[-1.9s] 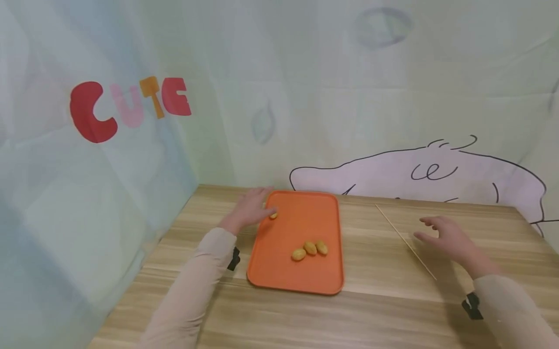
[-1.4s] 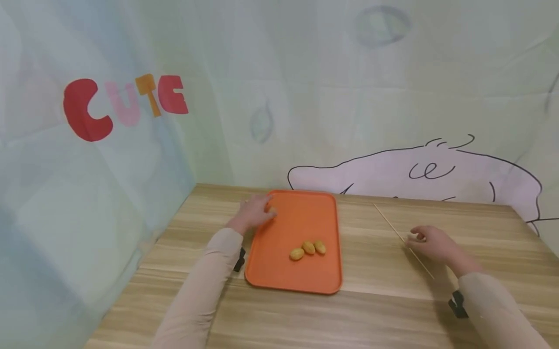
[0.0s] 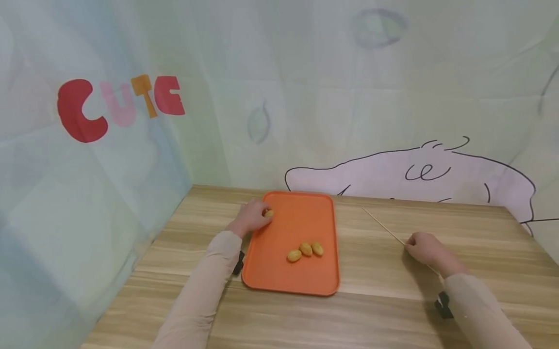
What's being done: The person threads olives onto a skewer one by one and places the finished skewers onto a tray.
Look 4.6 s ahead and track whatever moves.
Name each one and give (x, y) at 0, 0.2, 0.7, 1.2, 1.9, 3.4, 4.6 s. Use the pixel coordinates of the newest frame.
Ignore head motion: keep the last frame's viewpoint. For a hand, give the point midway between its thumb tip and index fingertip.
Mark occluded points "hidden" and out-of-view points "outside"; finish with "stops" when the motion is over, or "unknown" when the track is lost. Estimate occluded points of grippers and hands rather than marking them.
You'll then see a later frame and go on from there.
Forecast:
thin wooden skewer: (400, 241) (402, 240) (401, 229) (390, 231) (372, 246) (362, 263) (362, 264)
yellow-green olive: (269, 213) (268, 213) (268, 210) (270, 219) (278, 233) (292, 251) (291, 252)
left hand: (261, 216) (260, 214) (260, 212) (261, 220) (271, 235) (285, 254) (282, 255)
right hand: (395, 244) (397, 243) (403, 237) (394, 240) (379, 254) (371, 268) (372, 269)

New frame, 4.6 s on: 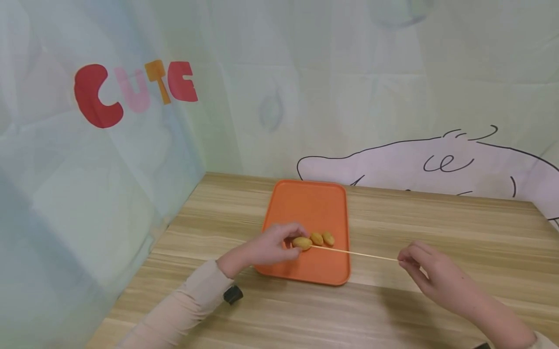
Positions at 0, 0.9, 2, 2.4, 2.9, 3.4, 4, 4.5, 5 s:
yellow-green olive: (302, 242) (302, 245) (303, 243) (302, 242) (301, 243) (302, 246) (305, 253) (309, 253) (310, 254)
left hand: (293, 245) (295, 248) (296, 246) (294, 245) (293, 245) (295, 248) (297, 256) (301, 256) (302, 256)

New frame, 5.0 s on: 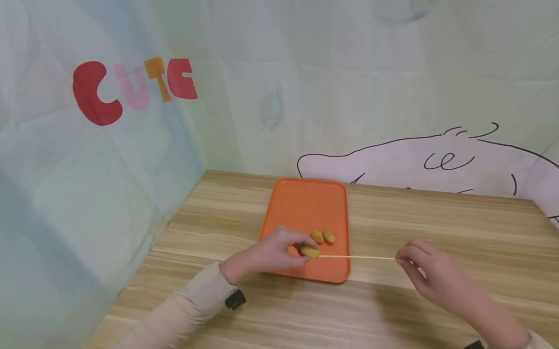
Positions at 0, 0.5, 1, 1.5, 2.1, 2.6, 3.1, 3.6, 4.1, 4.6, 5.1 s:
thin wooden skewer: (373, 257) (371, 258) (368, 258) (366, 258) (362, 259) (362, 260) (370, 260) (370, 263) (367, 262) (364, 262) (360, 262)
right hand: (385, 262) (384, 262) (381, 263) (379, 263) (375, 264) (373, 264) (382, 264) (383, 269) (378, 268) (375, 267) (372, 266)

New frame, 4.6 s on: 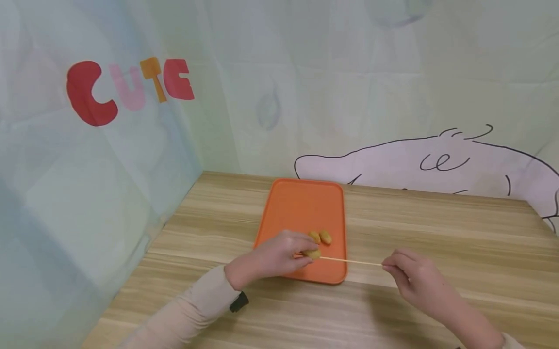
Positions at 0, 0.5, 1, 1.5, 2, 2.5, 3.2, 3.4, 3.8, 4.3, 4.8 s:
thin wooden skewer: (360, 263) (356, 263) (352, 262) (350, 262) (347, 262) (345, 262) (343, 261) (342, 260) (340, 260) stops
yellow-green olive: (312, 254) (314, 255) (317, 255) (320, 255) (324, 256) (328, 256) (332, 256) (334, 257) (338, 258) (340, 260) (343, 261)
left hand: (306, 255) (308, 257) (311, 256) (313, 257) (317, 256) (320, 257) (325, 256) (327, 256) (330, 257) (333, 258) (335, 260)
right hand: (371, 267) (368, 267) (364, 266) (362, 266) (360, 267) (357, 267) (355, 266) (354, 267) (353, 268) stops

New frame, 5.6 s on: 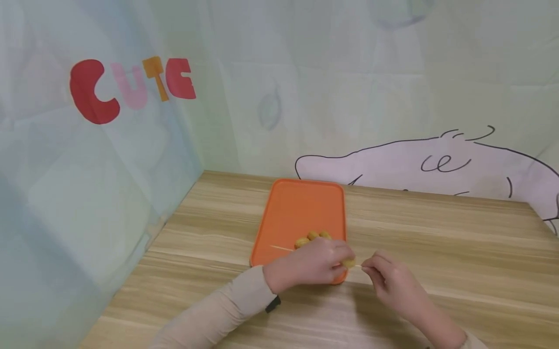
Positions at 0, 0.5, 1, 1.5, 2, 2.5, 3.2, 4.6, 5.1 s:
thin wooden skewer: (339, 262) (353, 250) (384, 247) (390, 251) (394, 255) (392, 256) (390, 258) (387, 260) (387, 261)
yellow-green olive: (348, 263) (360, 248) (390, 247) (399, 250) (402, 256) (400, 256) (398, 259) (395, 261) (394, 262)
left hand: (337, 261) (339, 252) (309, 235) (300, 231) (300, 235) (299, 242) (297, 239) (294, 241) (293, 245)
right hand: (352, 268) (365, 258) (394, 257) (404, 262) (408, 268) (405, 266) (403, 269) stops

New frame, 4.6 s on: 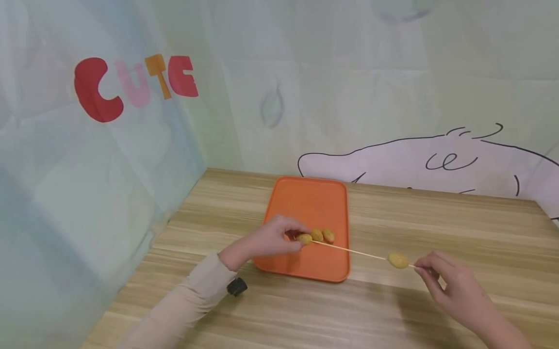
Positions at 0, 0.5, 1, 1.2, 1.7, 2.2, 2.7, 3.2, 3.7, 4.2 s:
thin wooden skewer: (390, 260) (389, 261) (389, 263) (389, 264) (385, 267) (384, 266) (380, 266) (374, 266) (368, 266) (363, 265)
yellow-green olive: (397, 261) (397, 262) (397, 264) (397, 264) (394, 266) (392, 265) (389, 265) (381, 265) (376, 265) (371, 265)
yellow-green olive: (304, 238) (304, 242) (305, 250) (306, 252) (307, 255) (310, 256) (312, 257) (315, 258) (318, 257) (320, 257)
left hand: (296, 240) (295, 244) (298, 251) (298, 253) (299, 258) (302, 259) (303, 260) (306, 260) stops
right hand: (403, 270) (403, 270) (403, 272) (404, 273) (400, 274) (398, 272) (394, 271) (387, 271) (381, 270) (376, 269)

